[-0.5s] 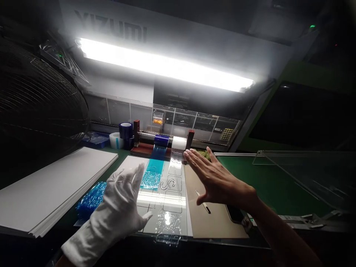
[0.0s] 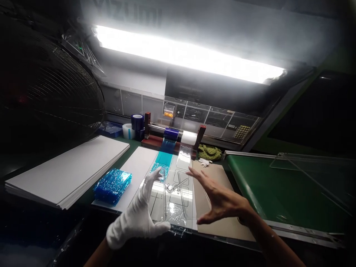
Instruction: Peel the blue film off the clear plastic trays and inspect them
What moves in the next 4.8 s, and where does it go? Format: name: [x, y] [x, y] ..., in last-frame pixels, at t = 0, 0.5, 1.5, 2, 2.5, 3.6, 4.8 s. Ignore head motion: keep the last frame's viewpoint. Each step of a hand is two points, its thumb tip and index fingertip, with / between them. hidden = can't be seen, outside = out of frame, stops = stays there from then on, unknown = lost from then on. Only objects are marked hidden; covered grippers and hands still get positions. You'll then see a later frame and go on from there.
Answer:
clear plastic tray: [157, 200] [159, 196] [158, 187] [159, 194] [159, 195] [164, 263] [159, 211]
clear plastic tray: [194, 198] [197, 194] [202, 175] [200, 171] stops
clear plastic sprue: [174, 188] [176, 189] [191, 170] hidden hidden hidden hidden
slim metal utility knife: [210, 199] [210, 199] [210, 199] [210, 199] [207, 193] [181, 255] [218, 217]
right hand: [198, 224]/[191, 167] [199, 214]/[189, 168] [202, 186]/[204, 162] [199, 176]/[203, 163] [206, 187]/[204, 191] outside/[171, 263] [211, 210]/[205, 205]

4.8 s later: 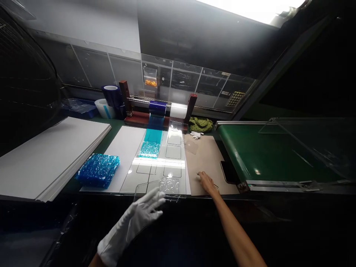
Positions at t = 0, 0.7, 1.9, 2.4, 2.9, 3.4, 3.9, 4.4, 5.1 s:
clear plastic tray: [149, 194] [160, 177] [171, 168] stops
clear plastic tray: [192, 147] [192, 147] [192, 147] [190, 146] [189, 141] [174, 176] [165, 198] [167, 202] [171, 203]
clear plastic sprue: hidden hidden hidden hidden [191, 137] [186, 167] [175, 186] [176, 192] [182, 195]
left hand: [135, 200]/[158, 186] [150, 168]/[178, 171] [143, 181]/[155, 184] [141, 178]/[155, 181] [146, 176]/[157, 173] [181, 183]/[165, 157] [174, 209]/[168, 176] [172, 213]/[171, 182] [178, 221]/[177, 186]
right hand: [203, 178]/[197, 175] [164, 203]/[165, 164] [172, 173]/[172, 156] [183, 146]/[186, 141] [190, 136]/[188, 140] [190, 160]/[186, 166] [176, 179]/[171, 186] [176, 189]/[174, 196] [179, 191]/[180, 200]

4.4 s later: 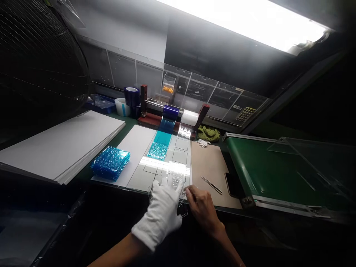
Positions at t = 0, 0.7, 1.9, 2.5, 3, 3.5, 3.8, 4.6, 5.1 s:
clear plastic tray: [174, 202] [178, 204] hidden [151, 197] [174, 216] [179, 232] [185, 232] [179, 203] [165, 181]
slim metal utility knife: [212, 185] [212, 185] [212, 185] [201, 178] [183, 211] [187, 221] [190, 227] [207, 190] [210, 187]
left hand: [179, 212]/[180, 183] [185, 221]/[186, 188] unknown
right hand: [187, 189]/[183, 196] [188, 192]/[187, 201] [220, 195]/[217, 198] [202, 176]/[198, 179] outside/[186, 219] outside/[196, 238] outside/[196, 244] [205, 197]/[206, 189] [189, 192]/[200, 170]

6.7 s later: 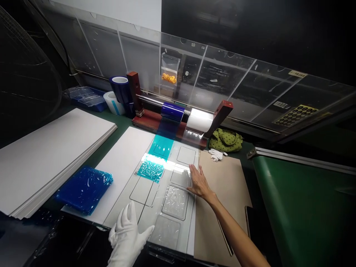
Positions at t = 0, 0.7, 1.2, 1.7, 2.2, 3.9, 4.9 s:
slim metal utility knife: [226, 239] [226, 239] [226, 239] [226, 239] [226, 239] [172, 214] [214, 236]
blue protective film strip: [157, 156] [158, 157] [155, 161] [153, 166] [147, 180] [149, 172] [149, 172]
left hand: [147, 223]/[130, 203] [148, 155]/[145, 153] unknown
right hand: [187, 187]/[189, 165] [186, 190]/[189, 175] [187, 200]/[189, 186] [159, 189]/[158, 189] [120, 251]/[129, 252] [168, 215]/[165, 216] [211, 240]/[205, 239]

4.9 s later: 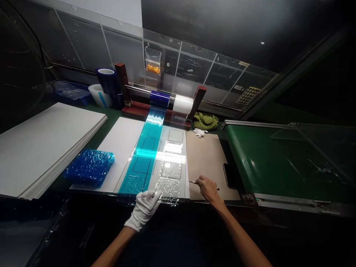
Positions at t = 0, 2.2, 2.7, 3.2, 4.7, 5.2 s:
clear plastic tray: [171, 170] [171, 170] [171, 170] [171, 170] [148, 133] hidden
clear plastic tray: [167, 189] hidden [143, 160] stops
slim metal utility knife: [202, 185] [185, 166] [173, 159] [199, 165] [189, 179] [186, 176]
right hand: [199, 181]/[196, 184] [184, 161]/[180, 162] [172, 152]/[170, 156] [196, 160]/[193, 162] [189, 172]/[189, 174] [186, 167]/[186, 170]

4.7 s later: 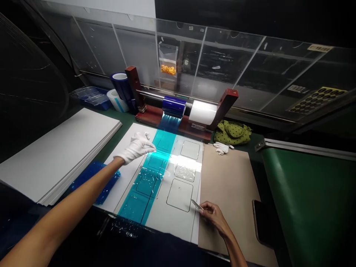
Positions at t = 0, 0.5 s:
slim metal utility knife: [201, 208] [198, 200]
right hand: [200, 211]/[200, 210] [197, 201]/[197, 202]

